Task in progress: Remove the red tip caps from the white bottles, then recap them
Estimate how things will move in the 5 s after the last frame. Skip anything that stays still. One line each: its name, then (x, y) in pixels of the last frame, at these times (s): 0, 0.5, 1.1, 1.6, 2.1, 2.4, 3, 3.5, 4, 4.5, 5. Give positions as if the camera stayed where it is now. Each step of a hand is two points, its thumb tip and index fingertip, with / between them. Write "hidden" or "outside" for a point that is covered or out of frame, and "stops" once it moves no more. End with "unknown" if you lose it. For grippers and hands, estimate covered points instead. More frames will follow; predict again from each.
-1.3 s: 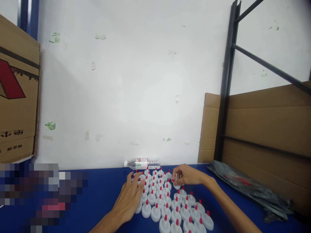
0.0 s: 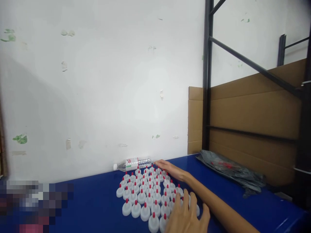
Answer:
cluster of white nozzle lids with red tips: (150, 194) (147, 195) (143, 193) (139, 192) (138, 193) (139, 193) (139, 192) (139, 193) (144, 195) (146, 196) (146, 197)
left hand: outside/(206, 206) (200, 224)/(193, 202) (183, 213)/(180, 198) (176, 216)/(174, 200) (177, 215)/(176, 198) (184, 215)/(184, 196) (180, 214)/(180, 195) (181, 217)/(180, 197) (190, 216)/(188, 210) (118, 171)/(121, 178) (109, 173)/(116, 175)
right hand: (159, 164)/(154, 163) (165, 183)/(158, 166) (157, 163)/(152, 165) (156, 163)/(150, 167) (157, 162)/(151, 166) (160, 158)/(152, 163) (160, 159)/(152, 163) (160, 159)/(152, 165) (164, 157)/(154, 165) stops

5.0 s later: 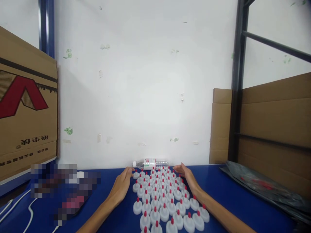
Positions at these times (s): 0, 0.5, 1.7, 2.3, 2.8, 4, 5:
cluster of white nozzle lids with red tips: (162, 199) (160, 191) (160, 192) (163, 199) stops
left hand: (131, 168)/(136, 170) outside/(186, 210) (177, 223)/(181, 220) (123, 173)/(127, 173) (127, 181)/(134, 176) (132, 179)/(137, 173) (138, 185)/(131, 206)
right hand: (181, 162)/(174, 169) (178, 164)/(172, 169) (176, 166)/(169, 170) (186, 160)/(177, 166) (178, 165)/(171, 171) stops

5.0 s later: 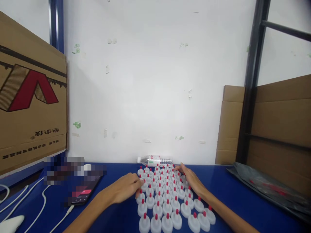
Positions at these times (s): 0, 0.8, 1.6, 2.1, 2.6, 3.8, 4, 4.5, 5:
left hand: (143, 181)/(136, 200) (147, 210)/(137, 207) (143, 221)/outside (146, 204)/(146, 211) (138, 166)/(138, 162) (139, 167)/(141, 167) (140, 168)/(143, 166) (141, 169)/(144, 167) (137, 166)/(141, 170)

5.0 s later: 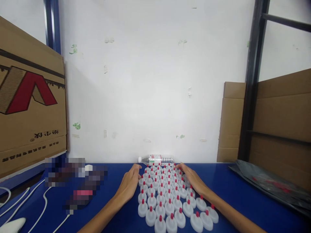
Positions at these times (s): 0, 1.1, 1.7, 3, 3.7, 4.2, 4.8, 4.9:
left hand: (137, 165)/(142, 170) (138, 167)/(144, 172) (139, 179)/(137, 188) (135, 210)/(133, 227) (145, 188)/(132, 211) (143, 167)/(143, 162) (143, 167)/(146, 165) (143, 167)/(147, 166)
right hand: (182, 163)/(175, 167) (182, 164)/(175, 168) (182, 164)/(175, 168) (182, 163)/(175, 168) (182, 163)/(175, 167) (189, 157)/(177, 161) (187, 158)/(177, 161) (187, 159)/(177, 162)

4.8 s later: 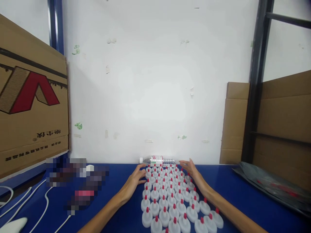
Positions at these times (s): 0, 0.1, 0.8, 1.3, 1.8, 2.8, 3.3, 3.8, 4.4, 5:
white nozzle lid with red tip: (148, 175) (148, 175) (144, 175) (141, 170) (139, 173) (142, 170) (143, 168) (143, 169) stops
left hand: (144, 168)/(148, 165) (144, 168)/(148, 167) (141, 174)/(148, 168) (135, 178)/(145, 168) (136, 175)/(142, 170) (137, 177)/(145, 176) (132, 183)/(143, 164) (130, 188)/(145, 165) (129, 187)/(146, 169) (133, 183)/(147, 170)
right hand: (190, 159)/(179, 162) (189, 160)/(178, 163) (187, 162)/(176, 167) (187, 162)/(176, 168) (186, 163)/(176, 169) (186, 163)/(176, 168) (186, 163)/(176, 169) (186, 163)/(177, 167) stops

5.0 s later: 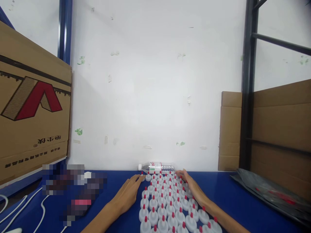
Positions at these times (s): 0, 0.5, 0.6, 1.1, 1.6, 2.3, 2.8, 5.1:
left hand: (132, 191)/(146, 177) (133, 191)/(145, 175) (133, 190)/(144, 175) (132, 190)/(144, 175) (132, 190)/(143, 176) (133, 187)/(143, 175) (130, 184)/(127, 178) unknown
right hand: (184, 170)/(176, 173) (181, 169)/(175, 173) (176, 171)/(172, 176) (169, 174)/(166, 176) (171, 167)/(168, 176) (189, 168)/(186, 175) (190, 174)/(188, 173) (195, 169)/(191, 172)

